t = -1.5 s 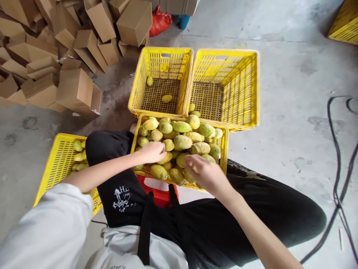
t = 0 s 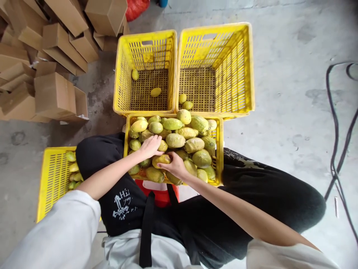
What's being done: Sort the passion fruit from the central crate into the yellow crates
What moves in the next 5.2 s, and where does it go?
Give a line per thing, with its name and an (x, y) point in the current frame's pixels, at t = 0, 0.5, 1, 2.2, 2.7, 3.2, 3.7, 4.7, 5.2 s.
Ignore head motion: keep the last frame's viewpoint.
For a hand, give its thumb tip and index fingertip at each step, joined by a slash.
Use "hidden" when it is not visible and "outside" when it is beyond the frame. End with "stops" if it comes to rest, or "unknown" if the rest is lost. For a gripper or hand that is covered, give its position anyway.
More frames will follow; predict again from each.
smooth yellow fruit: (161, 146) (167, 135) (170, 125) (169, 124) (163, 124) (167, 126) (167, 123) (167, 123) (168, 126)
large bumpy yellow fruit: (161, 161) (196, 148) (198, 131) (197, 124) (193, 127) (194, 126) (196, 124) (196, 123) (193, 126)
left hand: (163, 152)/(161, 142) (160, 142)/(169, 129) (164, 114)/(175, 117) (161, 114)/(177, 113) (156, 111)/(171, 114) (161, 112)/(172, 112) (158, 111)/(173, 113) (159, 112)/(174, 114) (165, 115)/(176, 116)
right hand: (157, 164)/(165, 156) (203, 137)/(189, 139) (209, 117)/(192, 122) (208, 114)/(195, 113) (200, 115)/(189, 114) (201, 112)/(188, 115) (206, 113)/(190, 113) (208, 113)/(194, 111) (198, 116)/(193, 115)

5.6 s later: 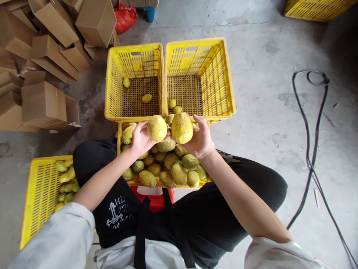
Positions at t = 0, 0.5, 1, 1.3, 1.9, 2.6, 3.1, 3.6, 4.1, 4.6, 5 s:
right hand: (192, 115)/(179, 116) (189, 117)/(180, 117) (185, 118)/(176, 120) (191, 118)/(177, 117) (184, 121)/(175, 121) (192, 118)/(181, 116) (187, 118)/(177, 120) (192, 118)/(180, 117) (186, 118)/(177, 118) (188, 115)/(178, 117) (190, 116)/(179, 116)

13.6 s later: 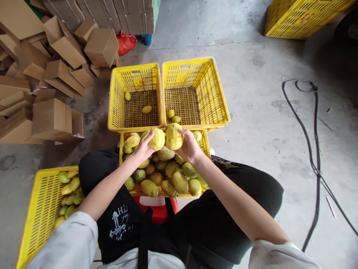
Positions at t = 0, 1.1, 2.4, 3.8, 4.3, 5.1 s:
left hand: (153, 131)/(159, 130) (147, 129)/(156, 129) (146, 127)/(158, 129) (149, 130)/(156, 129) (155, 132)/(156, 130) (151, 130)/(155, 127)

